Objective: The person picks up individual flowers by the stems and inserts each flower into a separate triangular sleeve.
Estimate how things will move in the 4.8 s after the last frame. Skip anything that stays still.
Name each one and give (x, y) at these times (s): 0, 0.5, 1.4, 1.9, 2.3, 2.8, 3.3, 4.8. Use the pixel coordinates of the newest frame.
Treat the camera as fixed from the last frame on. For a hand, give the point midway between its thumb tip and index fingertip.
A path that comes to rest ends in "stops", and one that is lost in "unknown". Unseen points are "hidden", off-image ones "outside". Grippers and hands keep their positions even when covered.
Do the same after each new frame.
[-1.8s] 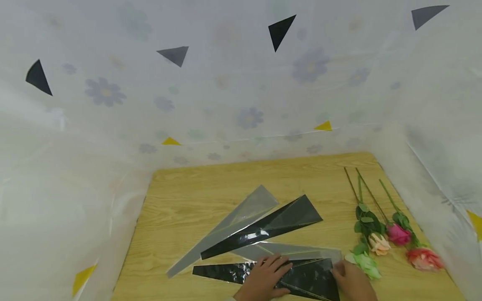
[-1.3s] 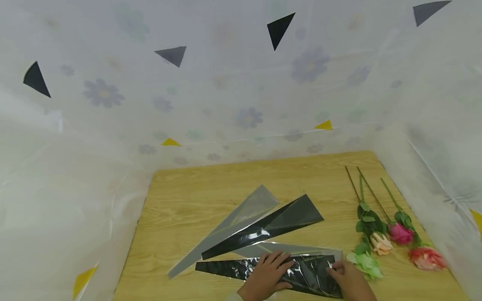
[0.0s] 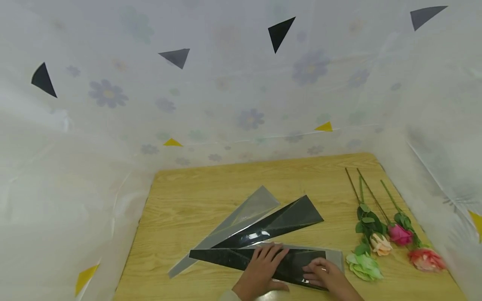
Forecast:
black triangular sleeve: (267, 263) (265, 262) (262, 261) (261, 259) (259, 255) (250, 243) (248, 243) (246, 244)
left hand: (291, 269) (292, 269) (287, 262) (288, 262) (281, 256) (267, 241) stops
right hand: (311, 267) (306, 260) (300, 257) (297, 258) (298, 251) (328, 239) (374, 248) (364, 245)

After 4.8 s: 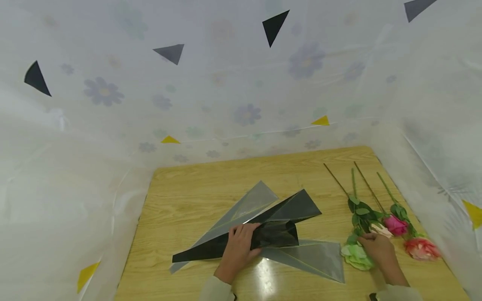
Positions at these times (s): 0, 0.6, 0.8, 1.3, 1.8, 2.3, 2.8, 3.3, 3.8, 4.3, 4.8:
black triangular sleeve: (246, 239) (245, 238) (245, 239) (242, 238) (239, 237) (233, 234) (223, 231) (225, 232) (231, 235) (236, 235) (238, 235)
pale green rose: (358, 226) (369, 215) (377, 209) (396, 194) (395, 194) (368, 206) (350, 219) (338, 224) (322, 226) (309, 226) (304, 228)
peach rose: (358, 207) (358, 195) (363, 191) (377, 187) (325, 218) stops
left hand: (263, 237) (263, 236) (262, 237) (259, 236) (256, 234) (249, 230) (240, 227) (241, 228) (248, 233) (254, 233) (255, 234)
right hand: (361, 237) (384, 228) (394, 224) (417, 217) (412, 216) (394, 221) (387, 231) (376, 229) (355, 228) (335, 228) (332, 229)

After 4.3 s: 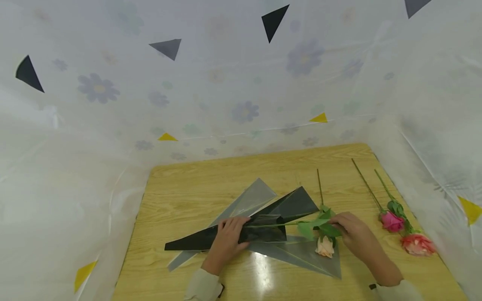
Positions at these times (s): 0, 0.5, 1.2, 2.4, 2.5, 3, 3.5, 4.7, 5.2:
black triangular sleeve: (234, 233) (236, 233) (244, 232) (252, 233) (252, 233) (256, 233) (250, 231) (246, 230) (243, 231)
pale green rose: (307, 224) (303, 226) (295, 226) (282, 232) (282, 232) (279, 233) (275, 226) (268, 224) (265, 227)
left hand: (252, 231) (254, 232) (261, 233) (268, 235) (268, 235) (272, 235) (267, 231) stops
right hand: (333, 226) (330, 226) (319, 228) (306, 235) (306, 236) (302, 236) (313, 219) (321, 221) (316, 221)

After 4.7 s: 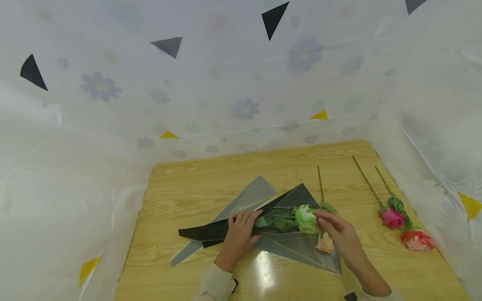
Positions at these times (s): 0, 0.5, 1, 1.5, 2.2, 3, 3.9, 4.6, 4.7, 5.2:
pale green rose: (268, 221) (266, 223) (264, 224) (261, 227) (257, 226) (249, 230) stops
left hand: (264, 225) (266, 227) (268, 228) (269, 230) (266, 226) (268, 228) (271, 230) stops
right hand: (320, 217) (316, 218) (310, 221) (306, 223) (305, 222) (292, 227) (283, 233) (287, 238) (288, 237) (294, 236)

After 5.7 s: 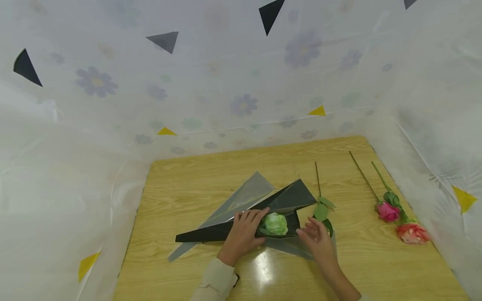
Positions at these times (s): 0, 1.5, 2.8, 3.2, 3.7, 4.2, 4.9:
black triangular sleeve: (246, 229) (261, 230) (269, 193) (268, 176) (265, 173) (263, 177) (264, 179)
pale green rose: (246, 229) (263, 230) (270, 193) (269, 175) (266, 171) (265, 177) (266, 178)
left hand: (270, 225) (284, 223) (266, 216) (266, 229) (276, 244) stops
right hand: (304, 225) (282, 242) (283, 199) (281, 181) (282, 177) (283, 181) (286, 209)

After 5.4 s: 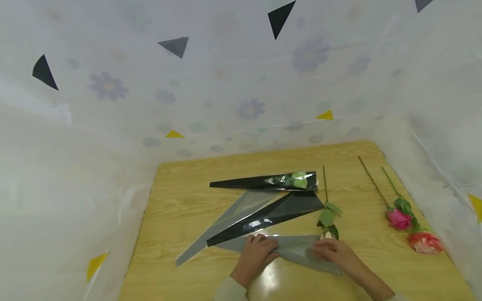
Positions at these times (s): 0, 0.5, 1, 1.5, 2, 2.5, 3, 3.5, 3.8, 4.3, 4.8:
translucent gray triangular sleeve: (284, 247) (284, 247) (282, 248) (280, 250) (278, 244) (277, 245) (272, 255) (269, 259) (270, 258) stops
left hand: (281, 250) (282, 250) (282, 251) (281, 250) (280, 243) (274, 246) (284, 256) (292, 262) (293, 259) (293, 255) (294, 254)
right hand: (318, 246) (339, 257) (334, 251) (334, 250) (322, 249) (334, 245) (325, 251) (321, 251) (321, 248) (325, 247) (329, 249)

